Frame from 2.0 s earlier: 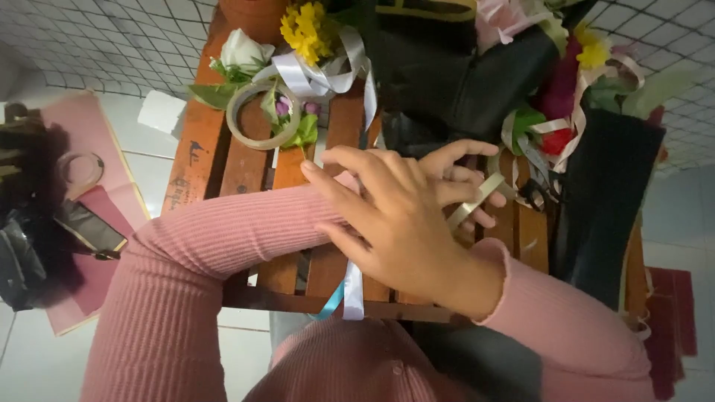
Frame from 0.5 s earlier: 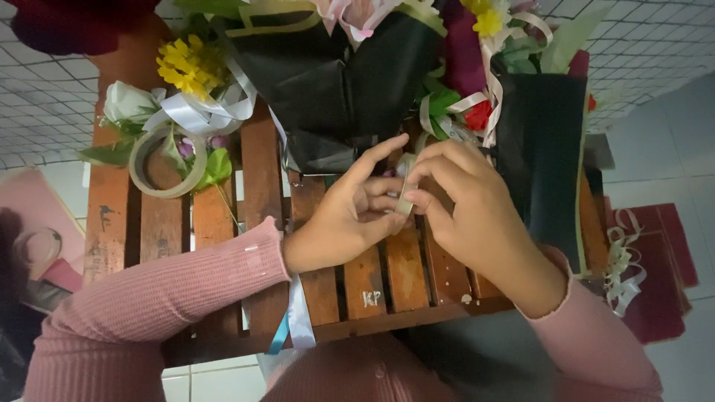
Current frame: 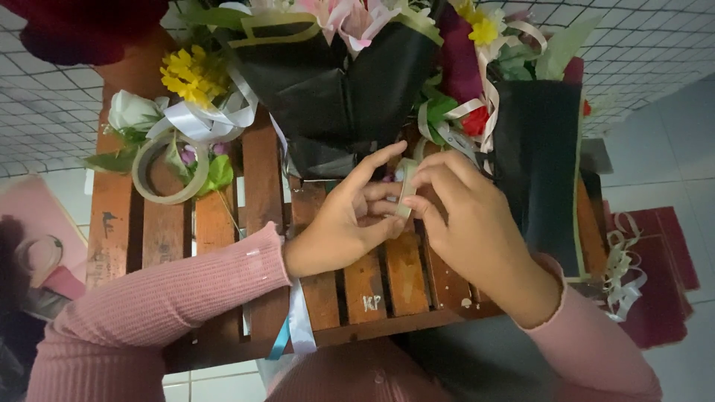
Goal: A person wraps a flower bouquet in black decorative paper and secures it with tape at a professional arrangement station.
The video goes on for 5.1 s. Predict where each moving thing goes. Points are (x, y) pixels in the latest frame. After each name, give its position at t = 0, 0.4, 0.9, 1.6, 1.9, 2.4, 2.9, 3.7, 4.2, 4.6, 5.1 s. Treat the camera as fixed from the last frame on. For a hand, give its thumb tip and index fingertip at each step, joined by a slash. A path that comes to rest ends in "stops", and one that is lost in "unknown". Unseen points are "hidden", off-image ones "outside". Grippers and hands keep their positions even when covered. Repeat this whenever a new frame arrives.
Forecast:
left hand: (406, 220)/(404, 144) (407, 224)/(407, 148) (406, 219)/(403, 144) (406, 221)/(406, 146) (407, 222)/(407, 148) (410, 224)/(409, 149) (408, 226)/(409, 149) (409, 227)/(411, 157) (411, 229)/(412, 158) (411, 229)/(410, 158) (412, 232)/(417, 165)
right hand: (409, 199)/(417, 188) (413, 199)/(419, 197) (411, 195)/(418, 189) (410, 197)/(410, 185) (412, 197)/(412, 192) (413, 200)/(419, 201) (413, 198)/(414, 195) (414, 200)/(423, 200) (420, 208)/(427, 198) (420, 207)/(428, 195) (427, 194)/(432, 198)

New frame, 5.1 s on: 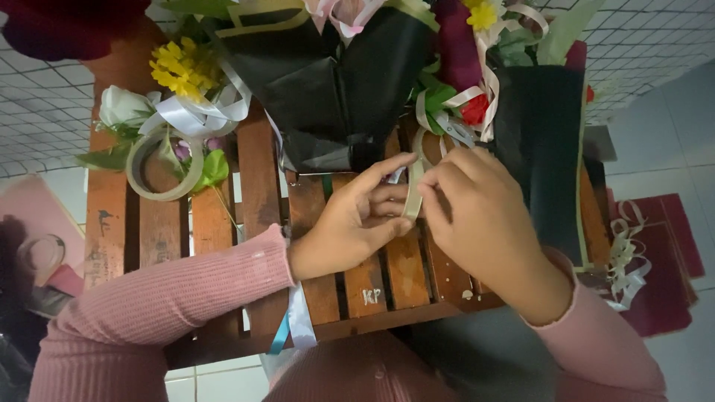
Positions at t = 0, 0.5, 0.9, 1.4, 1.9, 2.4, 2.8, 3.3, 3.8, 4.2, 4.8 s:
thin clear tape roll: (413, 191) (403, 205) (391, 214) (387, 218) (382, 213) (384, 204) (378, 197) (383, 198) stops
black-handled scissors: (458, 132) (458, 132) (458, 132) (458, 132) (458, 132) (462, 153) (497, 163) (485, 187) (474, 183) (498, 146) (449, 163)
left hand: (411, 224)/(414, 156) (407, 211)/(416, 163) (400, 192)/(422, 176) (400, 192)/(415, 176) (392, 188)/(411, 182) (389, 185)/(408, 174) (381, 174)/(403, 157) (390, 193)/(406, 168) (387, 189)/(407, 156) (390, 198)/(400, 147) (389, 202)/(405, 152)
right hand: (426, 186)/(430, 190) (439, 188)/(436, 195) (431, 168)/(432, 176) (433, 164)/(432, 171) (488, 150)/(485, 136) (469, 175)/(469, 139) (542, 194)/(518, 153) (542, 226)/(510, 171) (516, 216)/(491, 173) (529, 183)/(534, 169) (423, 143)/(419, 125)

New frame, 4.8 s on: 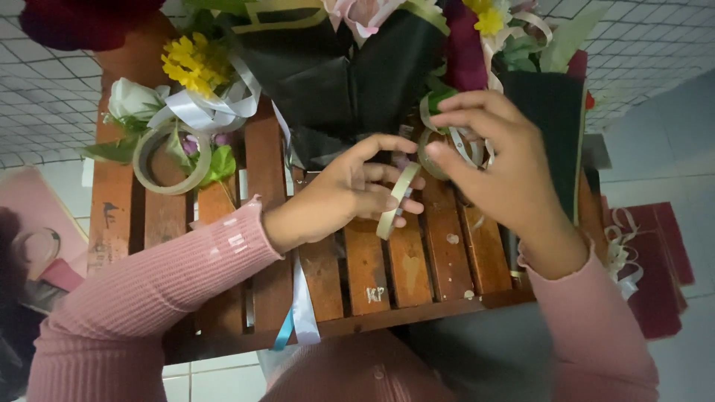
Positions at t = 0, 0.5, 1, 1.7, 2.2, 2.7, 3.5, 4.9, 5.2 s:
thin clear tape roll: (397, 201) (396, 213) (407, 194) (411, 192) (406, 198) (402, 183) (405, 189) stops
left hand: (401, 201)/(417, 152) (395, 207)/(413, 140) (391, 207)/(411, 171) (401, 210)/(426, 154) (394, 211)/(407, 174) (407, 202)/(403, 125) (409, 203)/(401, 134) (411, 206)/(407, 143) (411, 204)/(407, 142)
right hand: (435, 144)/(431, 127) (418, 95)/(424, 106) (195, 244)/(194, 235) (195, 252)/(175, 232) (241, 237)/(198, 198) (432, 162)/(427, 115) (411, 192)/(424, 179) (418, 193)/(423, 196) (415, 192)/(418, 182)

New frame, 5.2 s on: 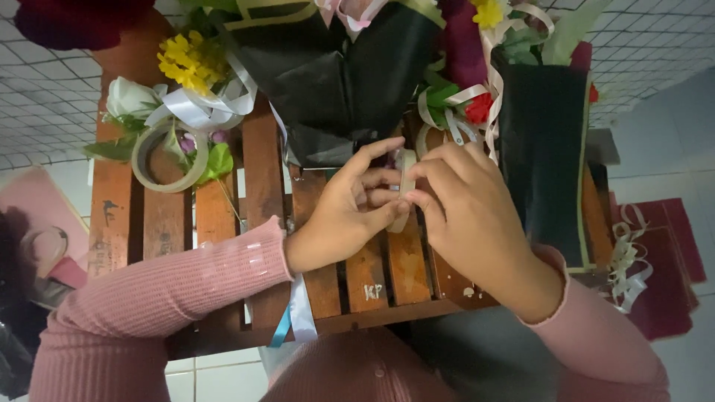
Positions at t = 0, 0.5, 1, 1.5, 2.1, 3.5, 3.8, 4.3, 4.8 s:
thin clear tape roll: (403, 190) (403, 190) (402, 191) (400, 191) (401, 191) (410, 189) (405, 193) (403, 220) (393, 217)
left hand: (408, 204)/(403, 142) (405, 207)/(405, 143) (405, 208)/(404, 144) (405, 207)/(405, 144) (404, 207)/(404, 144) (413, 220)/(411, 147) (409, 207)/(408, 153) (404, 212)/(426, 180) (402, 197)/(422, 171)
right hand: (412, 192)/(414, 182) (415, 188)/(418, 195) (416, 192)/(416, 195) (415, 191)/(411, 193) (415, 192)/(411, 189) (440, 186)/(433, 189) (452, 191)/(441, 193) (446, 144)/(444, 173) (453, 139)/(445, 172)

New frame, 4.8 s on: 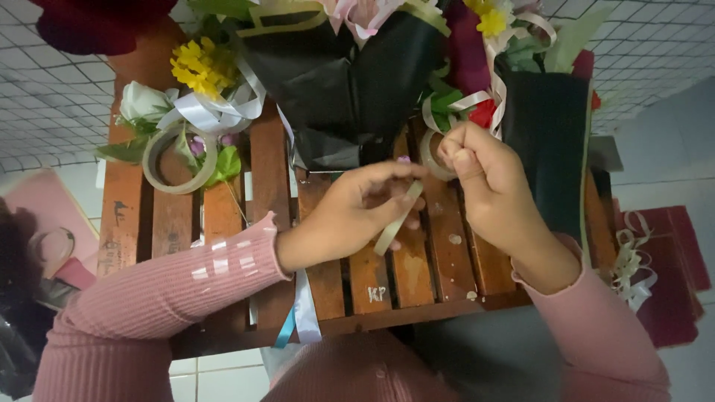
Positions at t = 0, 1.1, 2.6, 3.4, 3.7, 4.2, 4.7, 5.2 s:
thin clear tape roll: (398, 218) (393, 201) (401, 198) (400, 206) (397, 217) (416, 189) (409, 199) (434, 226)
black-handled scissors: hidden (474, 157) (504, 143) hidden hidden (469, 161) stops
left hand: (407, 198)/(427, 173) (400, 176)/(419, 165) (405, 193)/(418, 154) (399, 200)/(418, 149) (399, 191)/(398, 144) (392, 187)/(396, 138) (367, 208)/(372, 159) (379, 227)/(390, 179)
right hand: (458, 141)/(450, 173) (487, 189)/(487, 154) (533, 177)/(527, 158) (423, 140)/(430, 140) (343, 155)/(348, 162) (175, 271)/(181, 272) (189, 281)/(176, 260) (247, 269)/(236, 221)

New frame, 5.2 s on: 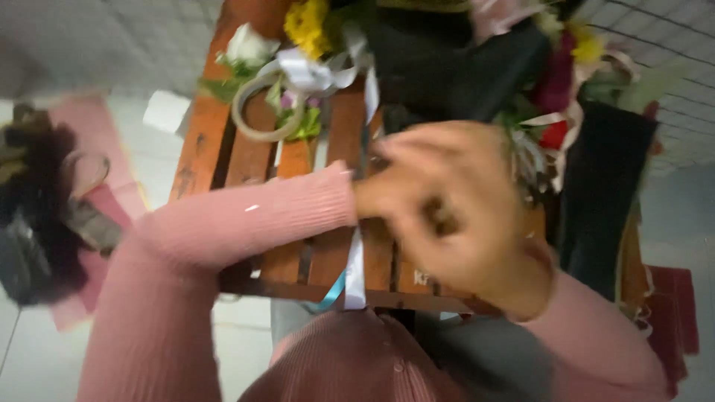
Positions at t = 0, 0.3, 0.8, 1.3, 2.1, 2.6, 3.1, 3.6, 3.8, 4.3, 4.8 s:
thin clear tape roll: (505, 212) (377, 158) (331, 142) (355, 152) stops
folded black paper sheet with gold edge: (606, 195) (606, 195) (606, 195) (606, 195) (629, 188) (540, 190) (528, 183) (536, 177) (529, 162) (549, 152) (585, 145)
left hand: (450, 203)/(472, 161) (366, 162)/(407, 127) (357, 170)/(359, 154) (465, 214)/(447, 201) (575, 206)/(544, 157) (538, 177)/(532, 147) (533, 162)/(521, 127) (529, 174)/(524, 144) (519, 165)/(520, 139) (525, 166)/(528, 143) (530, 151)/(519, 146)
right hand: (378, 195)/(379, 149) (533, 130)/(564, 92) (456, 130)/(513, 87) (635, 153)/(685, 122) (645, 181)/(653, 155) (580, 180)/(603, 195) (572, 180)/(591, 193) (600, 166)/(602, 184) (608, 174)/(591, 165) (590, 175)/(604, 166) (647, 161)/outside

